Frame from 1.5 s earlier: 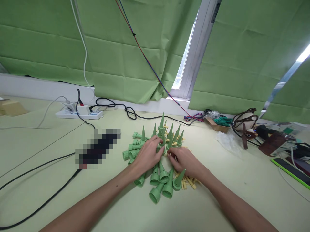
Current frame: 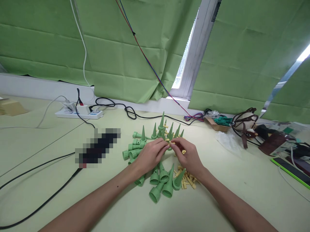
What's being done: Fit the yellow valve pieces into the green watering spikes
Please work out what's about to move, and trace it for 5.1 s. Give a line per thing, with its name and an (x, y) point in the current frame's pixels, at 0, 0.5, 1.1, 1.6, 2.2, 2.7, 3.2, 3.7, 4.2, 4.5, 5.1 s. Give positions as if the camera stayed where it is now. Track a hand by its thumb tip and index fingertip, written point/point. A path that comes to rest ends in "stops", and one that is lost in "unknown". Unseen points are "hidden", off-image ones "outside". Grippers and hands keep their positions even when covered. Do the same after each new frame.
yellow valve piece: (170, 143) (176, 139) (173, 143) (170, 143) (170, 143) (171, 144) (172, 145) (173, 143) (174, 144) (175, 145) hidden
left hand: (168, 146)/(169, 150) (166, 146)/(164, 142) (166, 145)/(164, 146) (165, 141)/(162, 146) (167, 142)/(163, 146) (167, 145)/(169, 144) (168, 150)/(172, 146) (165, 139)/(163, 149) (171, 144)/(164, 151) (170, 149)/(169, 149) (166, 146)/(166, 143)
right hand: (173, 144)/(170, 144) (177, 140)/(177, 143) (173, 143)/(173, 145) (172, 145)/(171, 149) (171, 145)/(171, 149) (171, 144)/(172, 150) (172, 141)/(174, 149) (175, 139)/(176, 146) stops

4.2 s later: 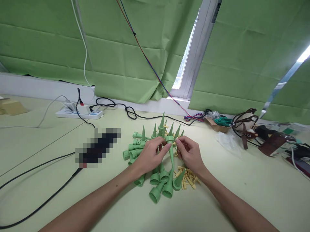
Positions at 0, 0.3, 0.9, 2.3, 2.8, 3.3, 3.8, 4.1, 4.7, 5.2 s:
left hand: (171, 144)/(165, 151) (170, 149)/(169, 149) (166, 146)/(167, 143) (171, 150)/(170, 146) (168, 148)/(171, 142) (168, 140)/(166, 152) (172, 145)/(166, 149) (171, 148)/(170, 142) (165, 148)/(167, 143) (165, 137)/(164, 149)

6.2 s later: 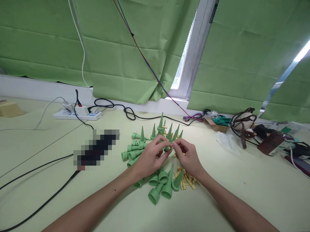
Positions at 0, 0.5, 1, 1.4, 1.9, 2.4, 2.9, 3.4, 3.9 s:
left hand: (170, 151)/(172, 150) (169, 143)/(165, 144) (172, 147)/(165, 151) (167, 150)/(170, 146) (165, 145)/(164, 148) (170, 143)/(168, 150) (168, 151)/(174, 150) (167, 145)/(165, 148) (171, 146)/(166, 150)
right hand: (173, 144)/(174, 151) (178, 139)/(178, 145) (176, 143)/(175, 147) (175, 143)/(175, 150) (176, 142)/(175, 147) (175, 142)/(174, 148) (173, 143)/(173, 150) (176, 141)/(176, 147) (176, 141)/(175, 147)

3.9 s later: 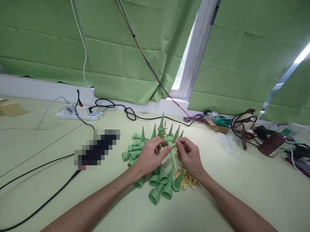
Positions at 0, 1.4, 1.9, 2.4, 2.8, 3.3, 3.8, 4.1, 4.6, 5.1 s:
left hand: (172, 146)/(167, 150) (169, 142)/(166, 153) (171, 149)/(170, 147) (169, 147)/(168, 143) (169, 141)/(163, 155) (172, 147)/(168, 147) (170, 150)/(169, 146) (172, 148)/(167, 151) (168, 141)/(166, 158) (168, 141)/(167, 154)

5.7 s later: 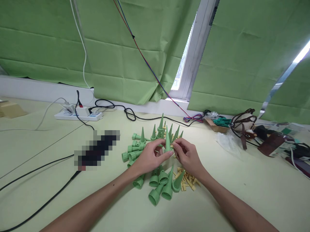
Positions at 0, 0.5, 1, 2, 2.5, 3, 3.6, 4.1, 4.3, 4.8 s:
left hand: (174, 152)/(169, 149) (174, 152)/(169, 147) (173, 152)/(169, 147) (173, 152)/(168, 149) (169, 152)/(170, 145) (167, 140)/(165, 156) (171, 146)/(164, 154) (170, 150)/(169, 144) (167, 150)/(171, 145) (169, 144)/(168, 153)

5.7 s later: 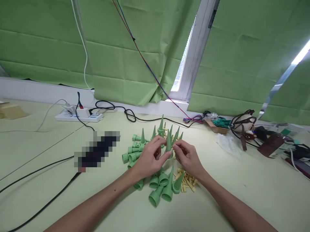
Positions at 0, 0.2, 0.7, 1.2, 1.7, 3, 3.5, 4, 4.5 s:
left hand: (171, 152)/(169, 149) (170, 153)/(171, 150) (164, 142)/(164, 149) (171, 147)/(164, 157) (171, 153)/(168, 145) (166, 150)/(166, 149) (168, 142)/(161, 155) (173, 149)/(167, 151) (169, 154)/(174, 150)

